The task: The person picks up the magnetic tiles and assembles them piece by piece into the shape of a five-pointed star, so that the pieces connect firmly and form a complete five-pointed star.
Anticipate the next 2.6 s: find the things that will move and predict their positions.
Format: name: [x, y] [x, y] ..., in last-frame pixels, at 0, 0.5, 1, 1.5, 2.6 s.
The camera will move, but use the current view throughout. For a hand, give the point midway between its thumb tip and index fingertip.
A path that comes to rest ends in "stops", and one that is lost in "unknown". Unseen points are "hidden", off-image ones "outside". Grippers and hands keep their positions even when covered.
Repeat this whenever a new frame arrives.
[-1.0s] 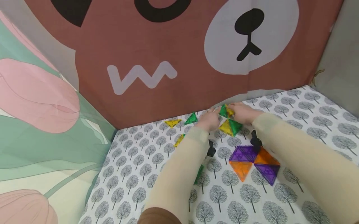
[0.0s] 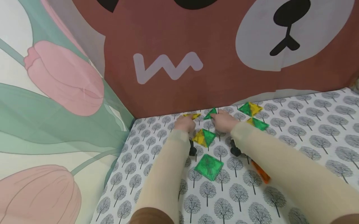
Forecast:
yellow triangle tile: hidden [195, 116] [198, 116] [202, 116] [203, 116]

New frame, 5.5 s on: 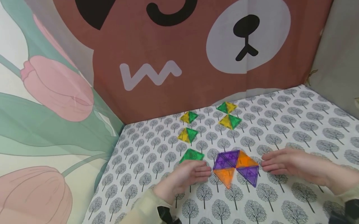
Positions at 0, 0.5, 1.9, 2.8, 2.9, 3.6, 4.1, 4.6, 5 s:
left hand: [208, 164] [207, 161] [213, 165] [217, 164] [217, 164] [215, 164] stops
right hand: [268, 161] [267, 160] [256, 162] [254, 162] [254, 162] [252, 163] stops

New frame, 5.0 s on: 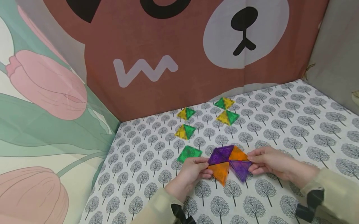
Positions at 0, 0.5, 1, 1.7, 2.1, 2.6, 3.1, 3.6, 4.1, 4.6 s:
left hand: [212, 162] [212, 162] [214, 164] [212, 162] [212, 164] [189, 146] [172, 149] [173, 150] [179, 156] [182, 156]
right hand: [247, 160] [247, 160] [246, 161] [248, 156] [250, 157] [239, 144] [207, 140] [202, 146] [201, 146] [197, 150]

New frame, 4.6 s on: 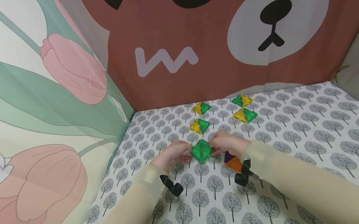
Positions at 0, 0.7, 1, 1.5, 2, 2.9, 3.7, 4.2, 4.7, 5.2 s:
all-green diamond tile pair: [201, 151] [205, 149] [217, 139] [240, 135] [243, 134] [243, 136] stops
left hand: [195, 150] [198, 147] [207, 139] [225, 134] [228, 136] [229, 140] [208, 128] [186, 124] [187, 125] [191, 131]
right hand: [210, 146] [212, 139] [224, 131] [249, 131] [249, 133] [246, 136] [250, 126] [215, 111] [210, 118] [210, 123]

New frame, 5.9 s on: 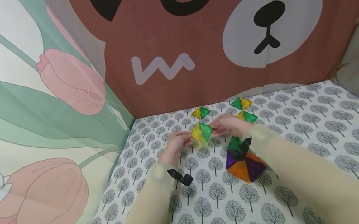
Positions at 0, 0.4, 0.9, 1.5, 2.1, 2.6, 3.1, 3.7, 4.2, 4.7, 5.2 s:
purple and orange five-triangle tile assembly: [245, 166] [245, 166] [245, 166] [245, 166] [245, 166] [245, 166] [245, 166] [245, 166] [244, 162] [236, 157] [235, 157]
all-green diamond tile pair: [236, 147] [236, 147] [236, 147] [236, 147] [236, 147] [236, 147] [236, 147] [236, 147] [236, 143] [217, 153] [217, 161]
yellow and green diamond tile pair: [202, 133] [211, 137] [220, 150] [226, 154] [226, 155] [226, 156] [226, 157] [225, 157] [223, 157] [225, 166] [231, 170]
left hand: [193, 134] [202, 142] [217, 160] [224, 164] [225, 165] [224, 165] [224, 164] [215, 148] [213, 150] [217, 172] [215, 152]
right hand: [212, 126] [220, 130] [224, 139] [225, 143] [226, 143] [221, 143] [224, 132] [275, 152] [273, 153] [250, 128] [260, 110]

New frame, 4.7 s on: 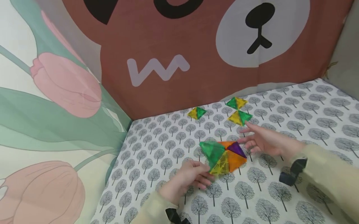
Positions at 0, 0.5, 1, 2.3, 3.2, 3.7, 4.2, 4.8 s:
all-green diamond tile pair: [212, 151] [213, 160] stops
yellow and green diamond tile pair: [240, 118] [240, 118] [240, 118] [237, 122] [224, 127] [217, 136] stops
left hand: [213, 170] [211, 151] [230, 110] [225, 118] [215, 127] [211, 139] stops
right hand: [245, 127] [254, 109] [261, 105] [249, 119] [236, 124] [228, 134] [226, 136] [225, 137]

